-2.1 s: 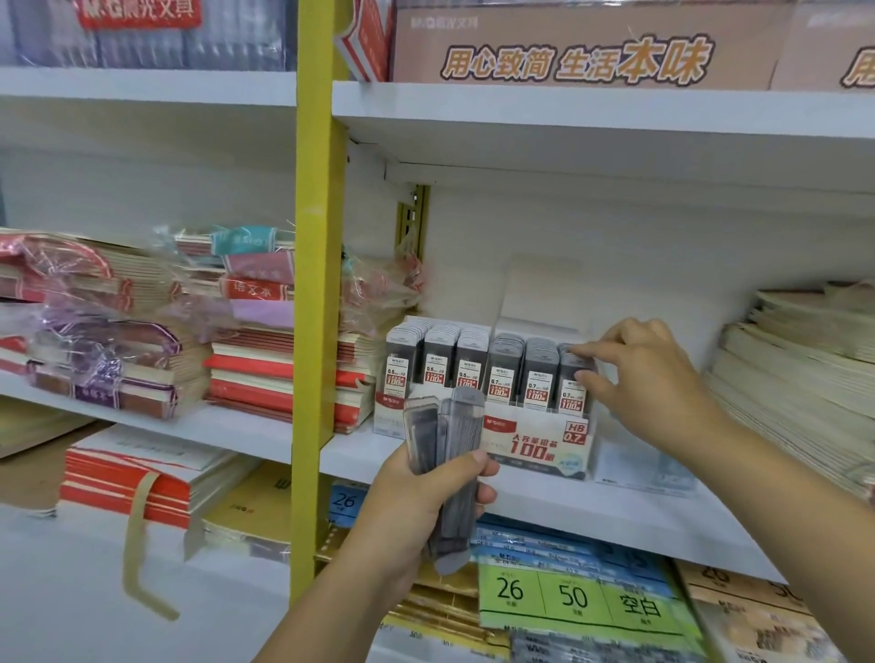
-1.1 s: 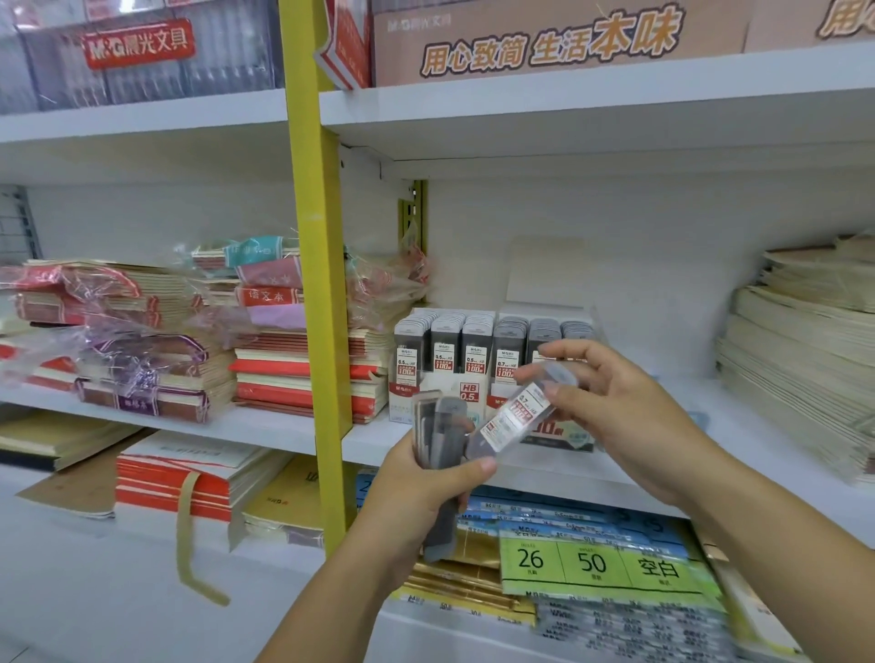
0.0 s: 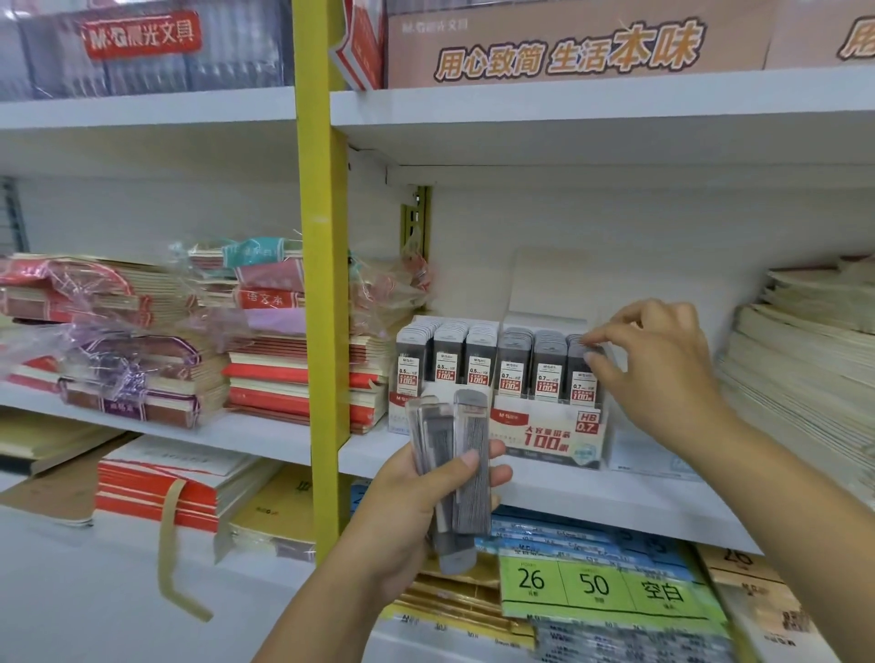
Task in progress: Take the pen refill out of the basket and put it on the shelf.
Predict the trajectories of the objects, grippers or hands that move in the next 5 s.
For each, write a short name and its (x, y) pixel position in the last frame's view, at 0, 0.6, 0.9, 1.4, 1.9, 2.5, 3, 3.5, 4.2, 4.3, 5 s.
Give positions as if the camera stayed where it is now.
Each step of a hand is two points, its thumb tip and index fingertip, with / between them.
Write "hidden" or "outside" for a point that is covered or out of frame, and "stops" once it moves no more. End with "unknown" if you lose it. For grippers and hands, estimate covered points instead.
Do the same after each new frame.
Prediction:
grey-capped lead refill case: (470, 462) (506, 456) (495, 451) (530, 333) (504, 377) (515, 373) (515, 373) hidden hidden hidden hidden
grey-capped lead refill case: hidden hidden hidden hidden (418, 452) (486, 462) (485, 461) (548, 342) (508, 380) stops
grey-capped lead refill case: hidden hidden hidden hidden hidden hidden hidden hidden (435, 446) (448, 445) (493, 454)
bunch of lead refill cases: (440, 478) (442, 503) (416, 489) (381, 462) (401, 456) (442, 480) (388, 459) (413, 446) (418, 444) (421, 443) (396, 443)
left hand: (477, 454)/(484, 433) (481, 478)/(481, 462) (459, 463)/(458, 445) (409, 419)/(413, 437) (430, 439)/(445, 420) (475, 445)/(494, 449) (450, 456)/(426, 427) (436, 414)/(445, 425) (441, 435)/(454, 418) (450, 433)/(460, 419) (453, 455)/(440, 425)
right hand: (588, 349)/(585, 332) (506, 407)/(499, 398) (518, 407)/(504, 386) (566, 316)/(574, 301) (514, 347)/(507, 328) (499, 411)/(489, 389) (506, 475)/(493, 424) (537, 346)/(568, 282) (520, 358)/(511, 324) (501, 359)/(486, 337) (506, 464)/(498, 407)

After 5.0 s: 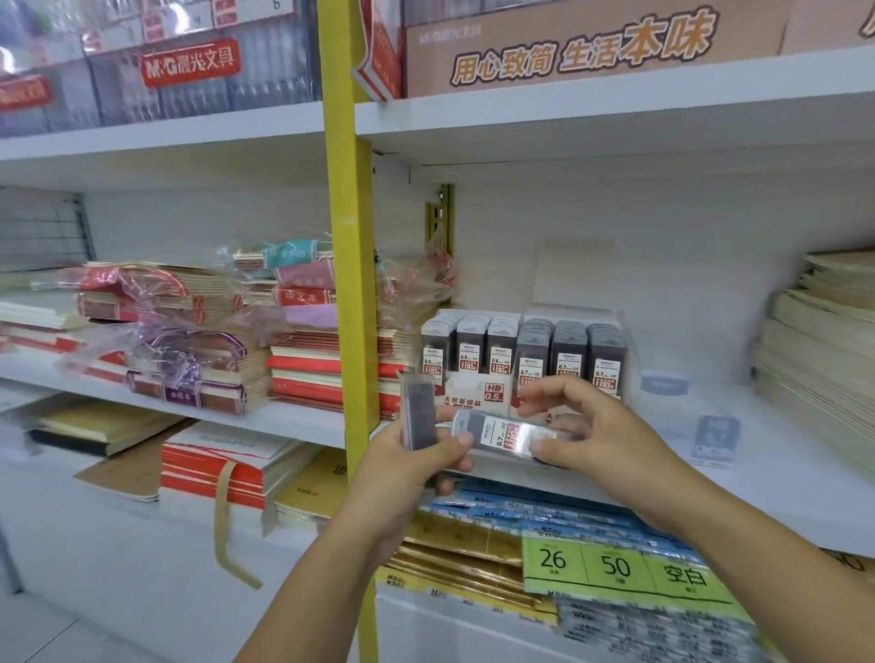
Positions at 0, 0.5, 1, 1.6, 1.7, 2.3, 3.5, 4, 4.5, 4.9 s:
grey-capped lead refill case: (510, 437) (568, 332) (529, 374) (532, 364) (532, 364) (532, 364) hidden hidden hidden hidden
bunch of lead refill cases: (420, 427) (446, 425) (455, 419) (494, 433) (488, 436) (527, 463) (531, 376) stops
left hand: (473, 438)/(461, 411) (457, 406)/(469, 399) (463, 419)/(474, 415) (503, 446)/(511, 431) (500, 450)/(502, 419) (504, 434)/(503, 405) (517, 507)/(516, 477) outside outside outside
right hand: (523, 447)/(515, 394) (576, 319)/(590, 277) (529, 360)/(530, 329) (502, 388)/(493, 398) (517, 400)/(501, 393) (519, 465)/(494, 373) (567, 433)/(552, 419) outside outside outside

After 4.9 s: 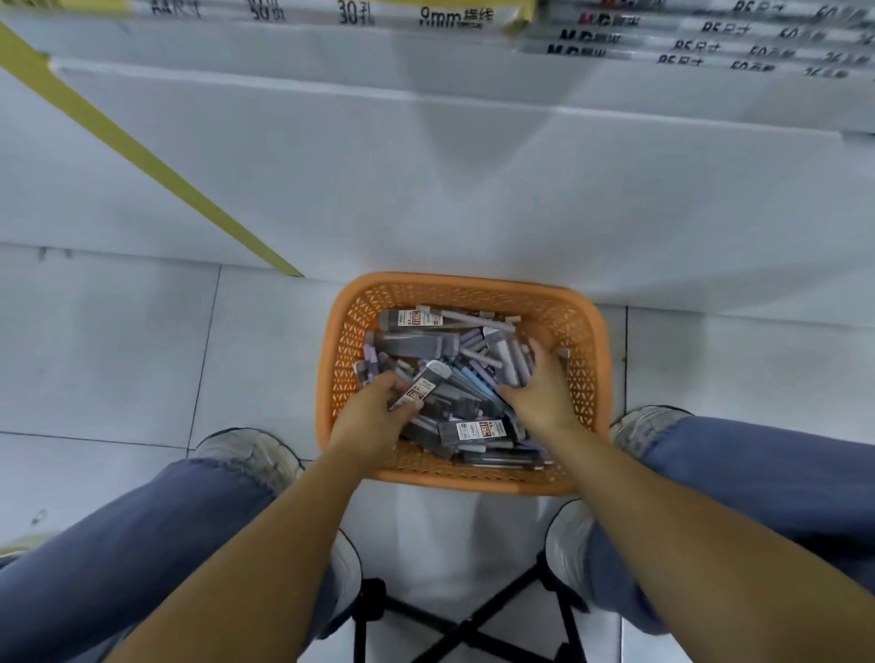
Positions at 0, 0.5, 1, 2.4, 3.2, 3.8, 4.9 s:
bunch of lead refill cases: (420, 390) (383, 325) (405, 325) hidden hidden hidden hidden
left hand: (417, 400)/(411, 400) (396, 347)/(397, 335) (416, 347)/(407, 329) unknown
right hand: (495, 381)/(515, 339) (496, 385)/(502, 358) (503, 391)/(510, 350) unknown

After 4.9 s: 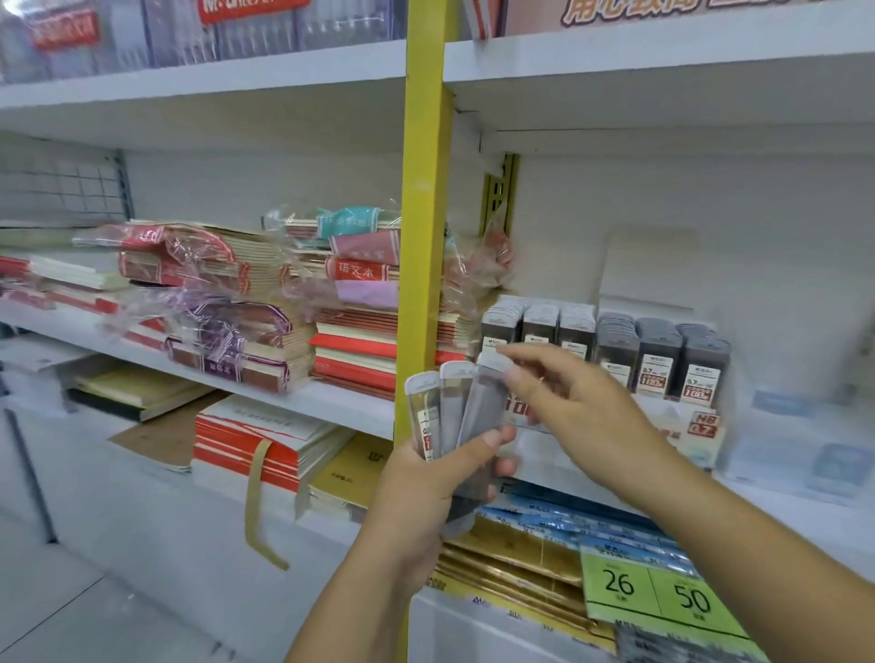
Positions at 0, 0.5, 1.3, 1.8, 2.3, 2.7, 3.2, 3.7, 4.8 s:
white-capped lead refill case: (484, 421) (576, 435) (567, 312) (532, 351) (538, 354) (538, 354) (538, 354) hidden hidden
white-capped lead refill case: (455, 417) (504, 470) (463, 437) (463, 432) (528, 466) (559, 477) (583, 387) (533, 349) (534, 362)
bunch of lead refill cases: (437, 444) (490, 490) (449, 454) (436, 442) (480, 483) (487, 517) (475, 486) (459, 450) (482, 483)
left hand: (514, 437)/(501, 416) (560, 499)/(533, 467) (490, 444)/(488, 424) (466, 433)/(473, 406) (529, 469)/(530, 440) (550, 519)/(542, 484) (510, 466)/(514, 463) (494, 451)/(491, 434) (547, 512)/(529, 467)
right hand: (502, 370)/(488, 342) (585, 403)/(579, 385) (580, 285)/(590, 256) (523, 322)/(529, 307) (521, 422)/(512, 375) (572, 426)/(552, 400) (605, 364)/(615, 336) (529, 326)/(534, 304) (595, 469)/(590, 435)

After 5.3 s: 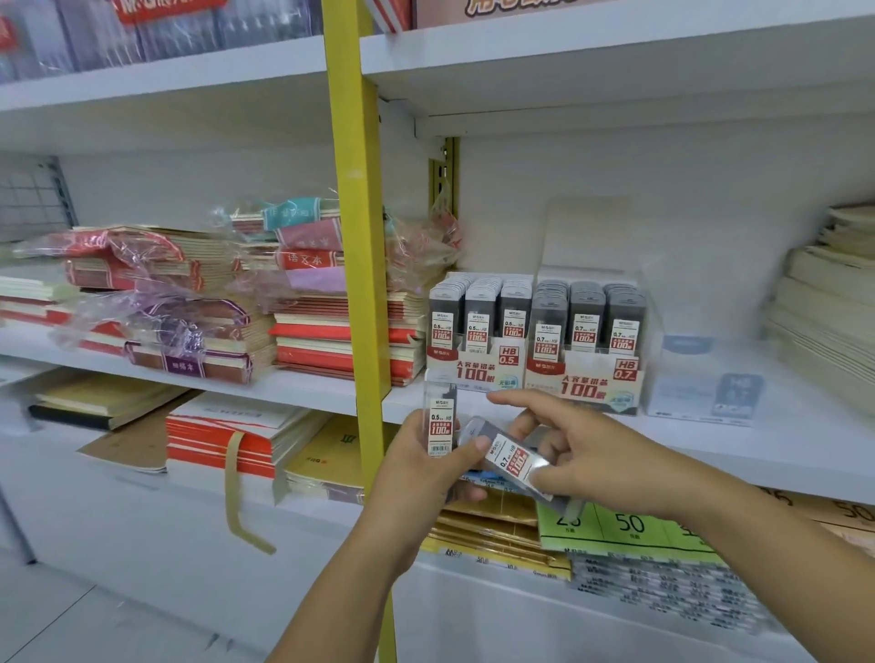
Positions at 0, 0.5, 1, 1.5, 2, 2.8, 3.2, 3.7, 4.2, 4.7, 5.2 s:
grey-capped lead refill case: (514, 462) (617, 298) (617, 329) stops
bunch of lead refill cases: (440, 431) (485, 418) (491, 421) (516, 417) (489, 282) (502, 323) hidden hidden hidden hidden hidden
left hand: (483, 432)/(469, 410) (498, 399)/(510, 413) (505, 410)/(516, 422) (518, 431)/(525, 427) (457, 392)/(447, 351) (468, 455)/(470, 423) outside outside outside outside outside
right hand: (518, 477)/(479, 397) (628, 280)/(649, 249) (604, 311)/(597, 282) (521, 381)/(512, 351) (512, 263)/(507, 239) (548, 408)/(525, 397) outside outside outside outside outside

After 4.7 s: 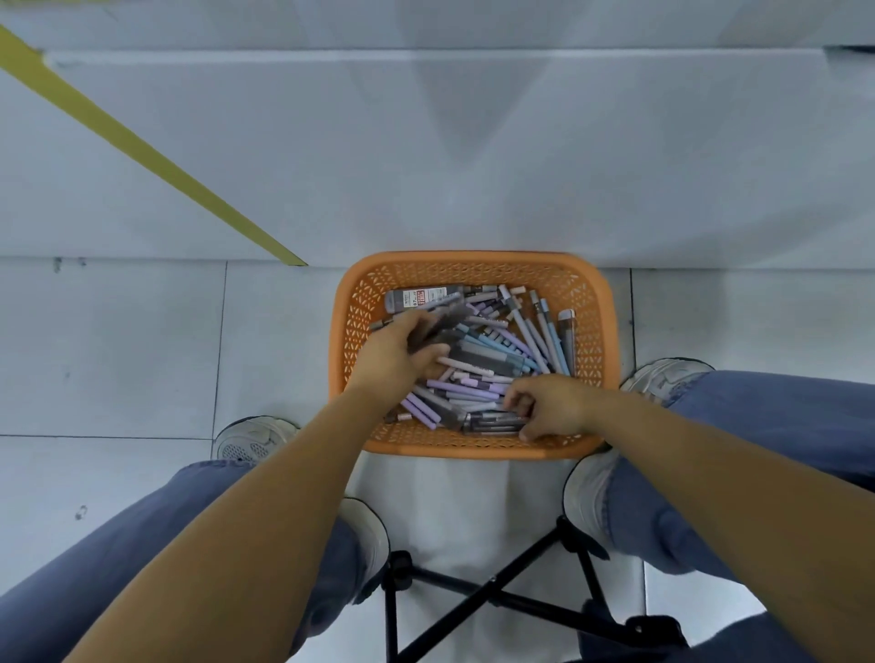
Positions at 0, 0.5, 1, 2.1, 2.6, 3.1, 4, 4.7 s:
white-capped lead refill case: hidden (499, 425) (476, 342) hidden hidden hidden hidden hidden
bunch of lead refill cases: (437, 325) (394, 372) (388, 342) hidden hidden hidden hidden hidden
left hand: (442, 342)/(439, 326) (404, 343)/(402, 329) (421, 329)/(413, 325) unknown
right hand: (519, 439)/(502, 408) (510, 428)/(508, 397) (507, 361)/(497, 325) unknown

